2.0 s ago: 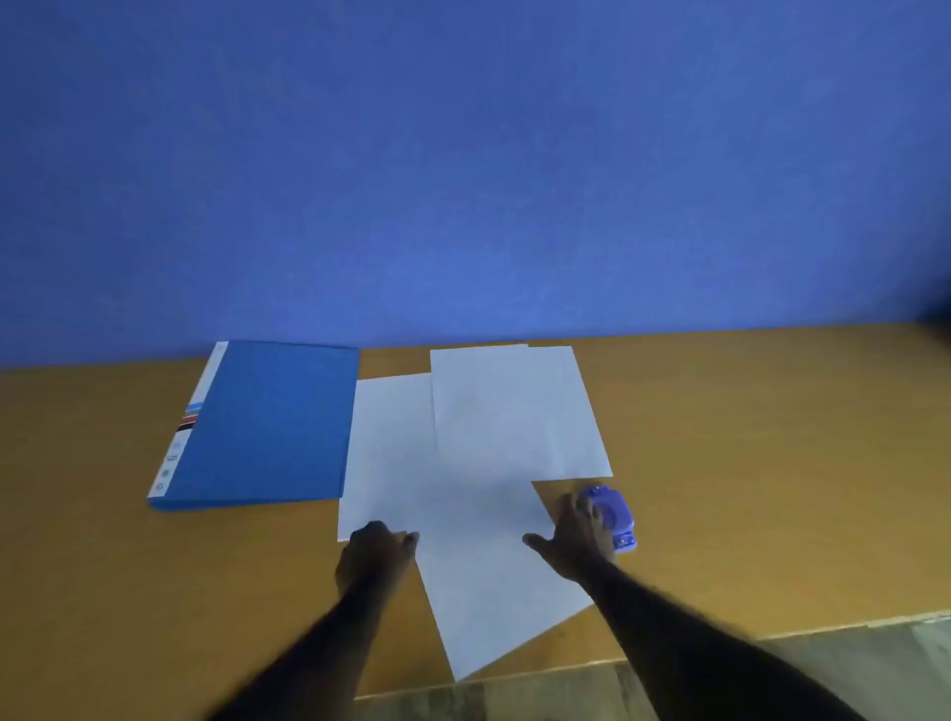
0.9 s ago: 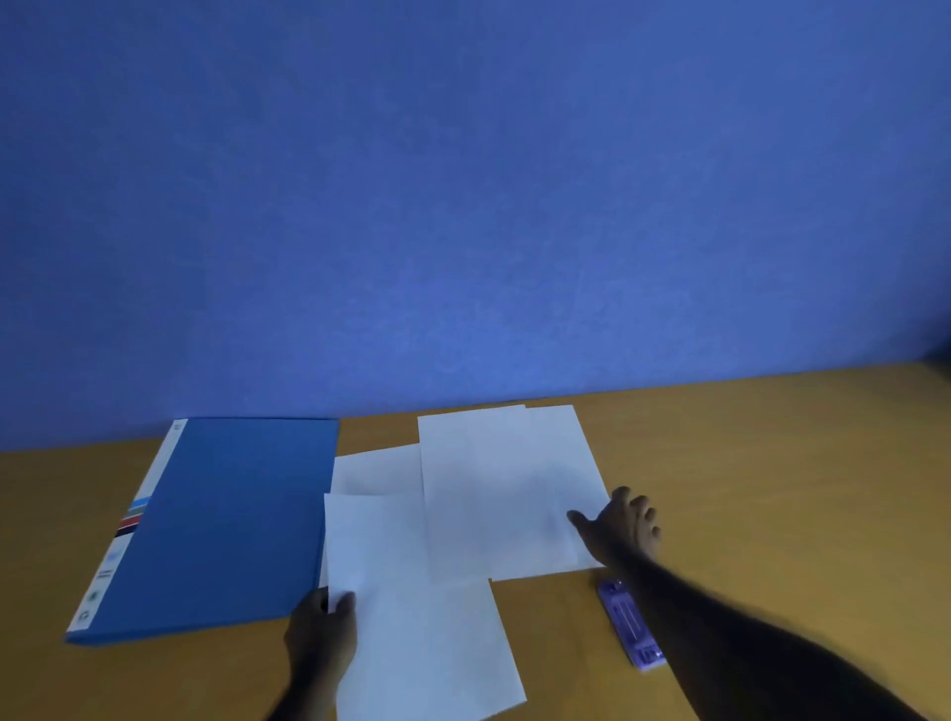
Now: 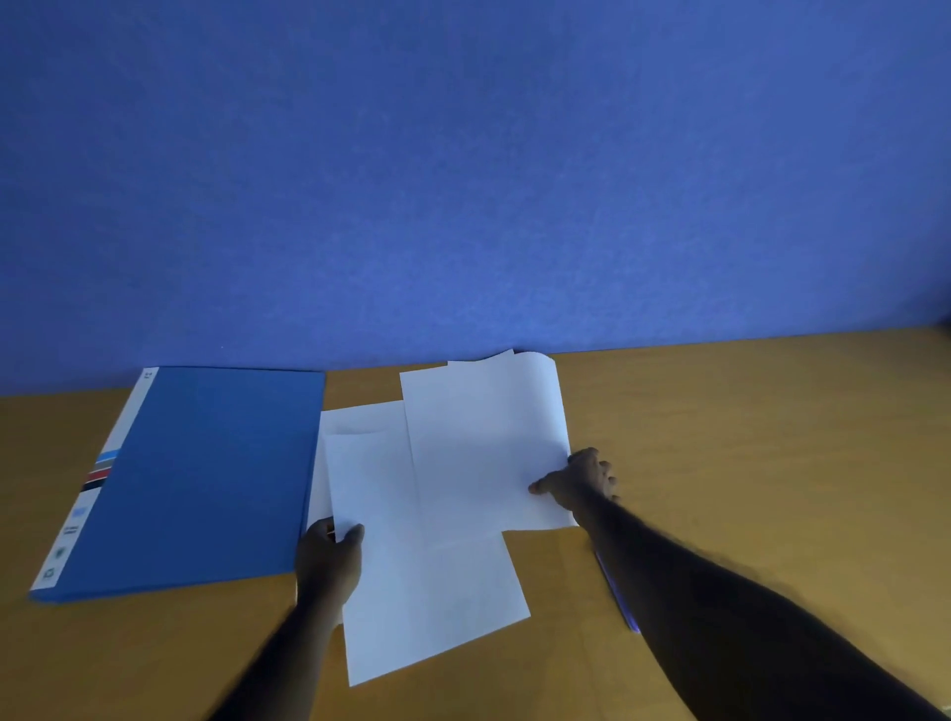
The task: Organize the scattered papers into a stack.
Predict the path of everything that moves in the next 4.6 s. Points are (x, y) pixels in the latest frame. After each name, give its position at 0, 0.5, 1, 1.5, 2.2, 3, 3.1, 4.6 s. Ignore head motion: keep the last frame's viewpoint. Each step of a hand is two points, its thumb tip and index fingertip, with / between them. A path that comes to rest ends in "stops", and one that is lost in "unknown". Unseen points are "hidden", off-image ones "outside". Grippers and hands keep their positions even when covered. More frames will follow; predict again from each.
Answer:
stack of white paper sheets: (446, 498) (441, 498) (432, 526) (439, 517) (445, 514) (444, 519) (453, 516) (464, 535)
left hand: (359, 523)/(351, 527) (362, 519)/(353, 523) (378, 511)/(355, 511) (361, 534)/(361, 526) (359, 528)/(361, 526) (389, 514)/(383, 490) (396, 505)/(396, 489) (538, 606)/(491, 559)
right hand: (527, 488)/(576, 466) (520, 499)/(541, 477) (491, 567)/(498, 529) (537, 503)/(542, 496) (545, 505)/(548, 499) (493, 514)/(497, 506) (508, 515)/(511, 500) (523, 487)/(522, 508)

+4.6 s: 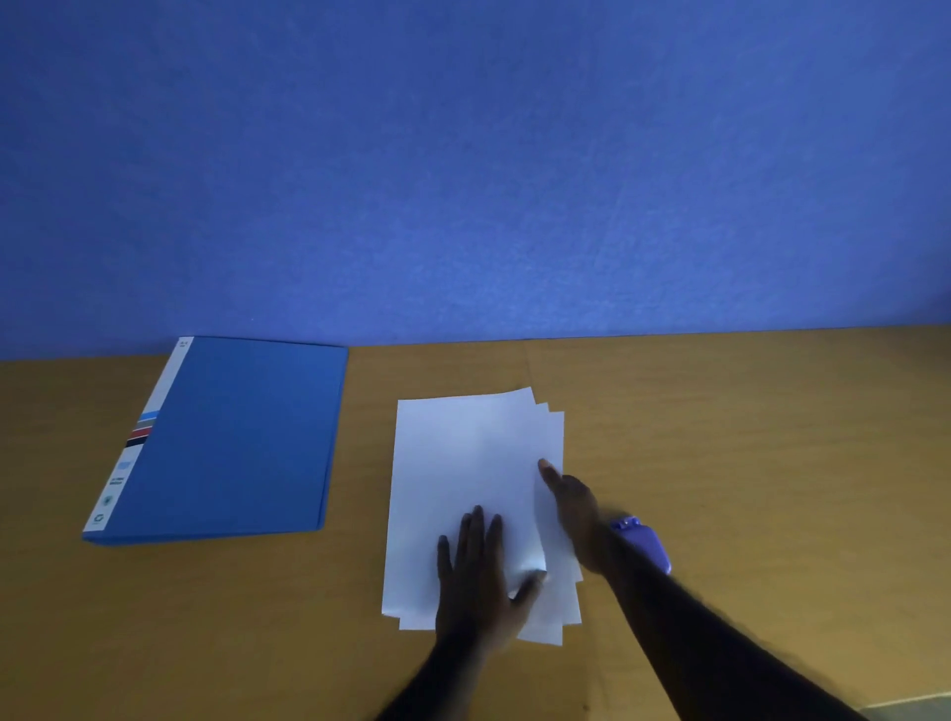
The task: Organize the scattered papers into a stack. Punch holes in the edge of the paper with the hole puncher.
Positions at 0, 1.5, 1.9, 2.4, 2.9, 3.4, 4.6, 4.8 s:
stack of white paper sheets: (475, 505) (511, 437) (516, 438) (511, 440) (514, 428) (510, 446) (497, 539) (506, 547)
purple hole puncher: (643, 544) (643, 544) (643, 544) (643, 544) (643, 544) (643, 544) (636, 563) (641, 562)
left hand: (544, 573)/(500, 528) (442, 425)/(435, 387) (447, 462)/(446, 442) (437, 475)/(441, 483) (439, 487)/(440, 493) (435, 498)/(441, 514) (447, 553)/(448, 534) (457, 554)/(457, 536)
right hand: (535, 462)/(532, 482) (568, 446)/(571, 423) (569, 474)/(567, 445) (564, 481)/(560, 452) (561, 490)/(559, 455) (556, 499)/(550, 477) (612, 513)/(620, 542) (670, 526)/(666, 538)

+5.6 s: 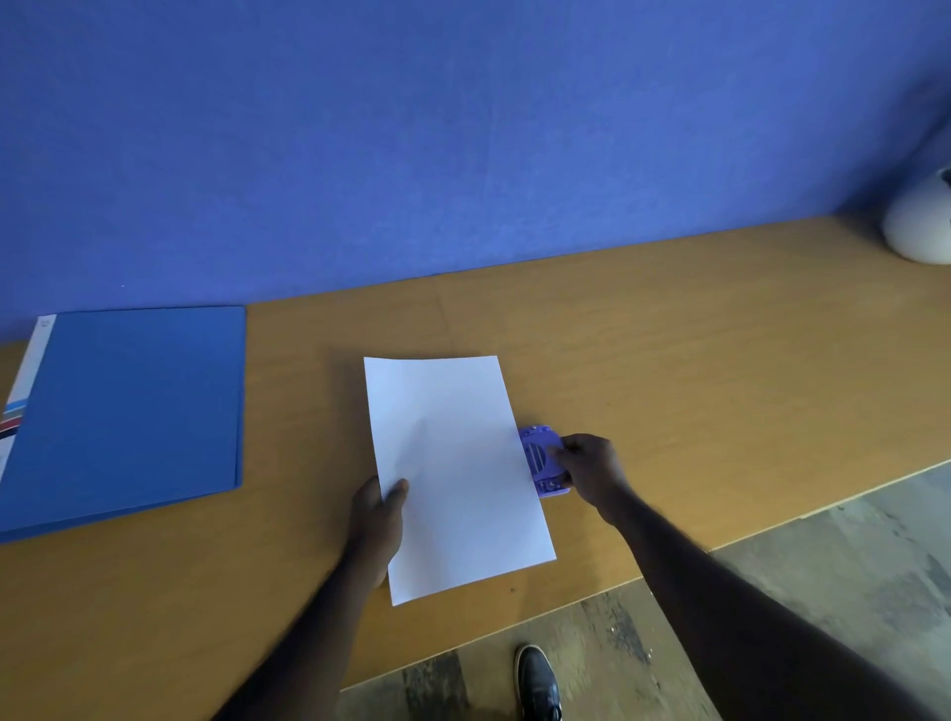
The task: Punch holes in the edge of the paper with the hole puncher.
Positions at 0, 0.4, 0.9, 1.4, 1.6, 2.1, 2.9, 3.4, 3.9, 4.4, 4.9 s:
stack of white paper sheets: (453, 470) (465, 473) (468, 473) (471, 469) (470, 468) (470, 467) (471, 469) (470, 468) (470, 469) (446, 472) (416, 473)
purple hole puncher: (544, 459) (546, 459) (540, 445) (540, 443) (541, 444) (540, 443) (539, 442) (538, 441) (537, 441) (533, 447) (526, 451)
left hand: (403, 482)/(406, 466) (416, 483)/(417, 472) (418, 484)/(416, 474) (421, 482)/(420, 471) (421, 481)/(419, 470) (419, 478)/(417, 471) (418, 478)/(415, 470) (418, 480)/(416, 472) (419, 479)/(416, 472) (392, 483)/(394, 473) (367, 482)/(371, 477)
right hand: (553, 451)/(553, 460) (550, 451)/(550, 458) (543, 433)/(543, 442) (542, 434)/(543, 440) (543, 428)/(547, 446) (547, 427)/(550, 442) (541, 430)/(569, 438) (539, 436)/(577, 439) (540, 423)/(570, 452) (549, 424)/(557, 446) (377, 637)/(399, 512)

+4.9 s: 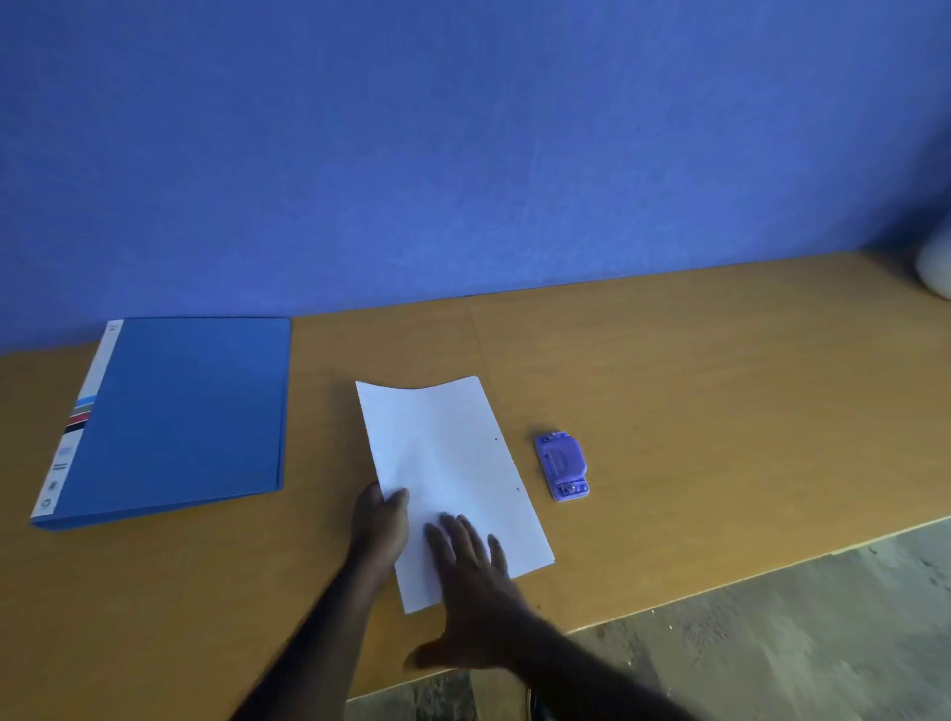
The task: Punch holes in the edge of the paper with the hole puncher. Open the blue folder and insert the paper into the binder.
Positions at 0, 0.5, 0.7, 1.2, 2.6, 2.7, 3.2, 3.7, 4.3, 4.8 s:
stack of white paper sheets: (449, 485) (456, 437) (479, 442) (457, 507) (461, 390) (461, 398) (456, 466) (463, 483) stops
left hand: (402, 490)/(406, 486) (377, 433)/(416, 453) (415, 464)/(437, 474) (395, 509)/(394, 497) (386, 439)/(387, 456) (389, 450)/(388, 466) (392, 503)/(390, 501) (391, 523)/(388, 515) (336, 520)/(326, 513) (143, 485)/(131, 464)
right hand: (409, 641)/(432, 521) (503, 501)/(486, 481) (527, 495)/(524, 473) (548, 516)/(534, 526) (522, 420)/(526, 440) (518, 432)/(522, 448) (518, 462)/(512, 467) (517, 472)/(526, 465) (466, 487)/(476, 472) (331, 467)/(341, 459)

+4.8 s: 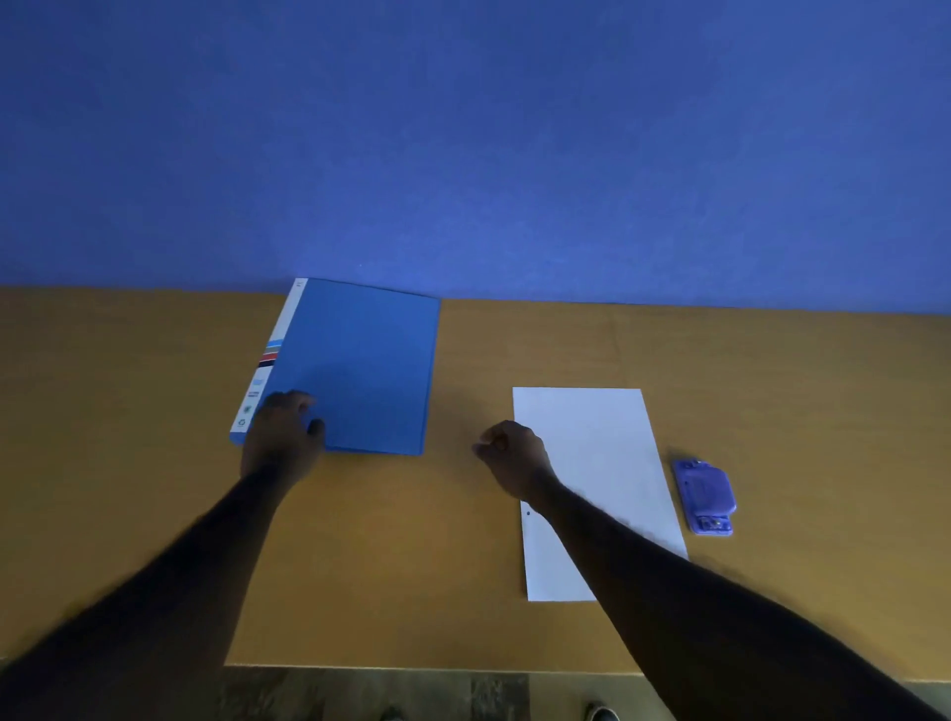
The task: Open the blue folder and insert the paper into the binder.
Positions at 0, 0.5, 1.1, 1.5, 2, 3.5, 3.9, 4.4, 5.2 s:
blue ring binder folder: (346, 364) (342, 367) (364, 384) (397, 439) (407, 459) (321, 460) stops
left hand: (319, 425)/(310, 404) (301, 410)/(247, 376) (321, 436)/(280, 390) (356, 507)/(303, 445) (377, 562)/(318, 469) (255, 550)/(223, 543) (343, 491)/(334, 470) (389, 486)/(375, 460) (538, 547)/(527, 503)
right hand: (477, 445)/(483, 439) (407, 422)/(429, 404) (424, 438)/(430, 430) (473, 511)/(480, 492) (482, 539)/(486, 542) (448, 550)/(450, 515) (449, 550)/(452, 509) (486, 521)/(496, 494) (625, 488)/(663, 474)

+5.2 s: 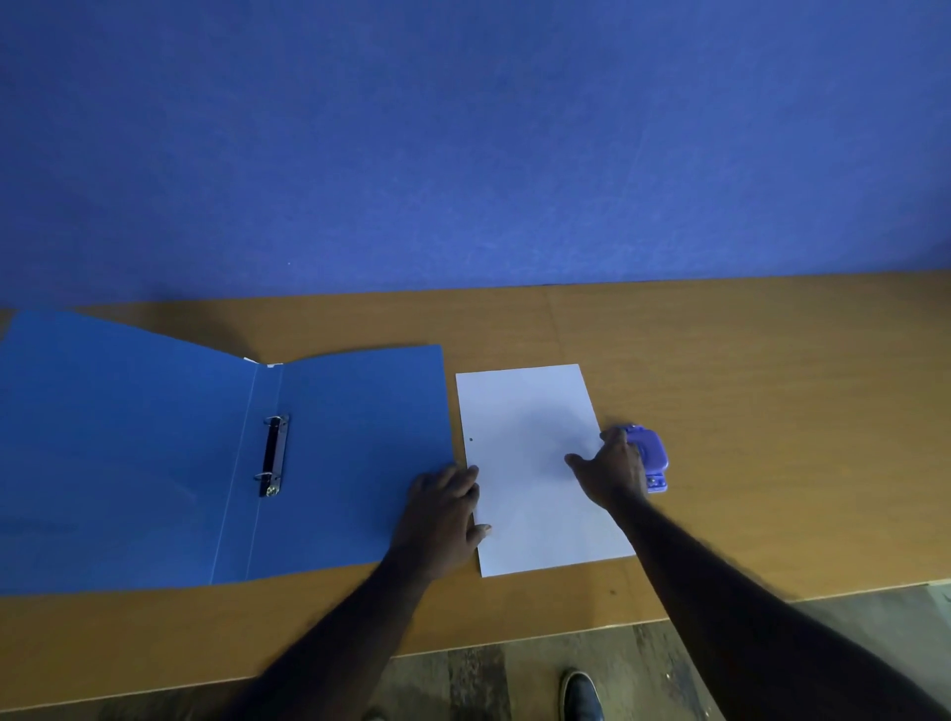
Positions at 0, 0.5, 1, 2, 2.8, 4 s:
stack of white paper sheets: (536, 464) (522, 460) (522, 460) (539, 454) (417, 419) (379, 440)
left hand: (489, 524)/(477, 485) (497, 528)/(477, 485) (524, 601)/(477, 484) (524, 569)/(477, 480) (338, 456)/(341, 479) (256, 470)/(265, 485)
right hand: (569, 458)/(603, 441) (552, 429)/(576, 458) (546, 444)/(561, 458) (607, 520)/(605, 496) (474, 489)/(474, 456) (421, 447)/(425, 430)

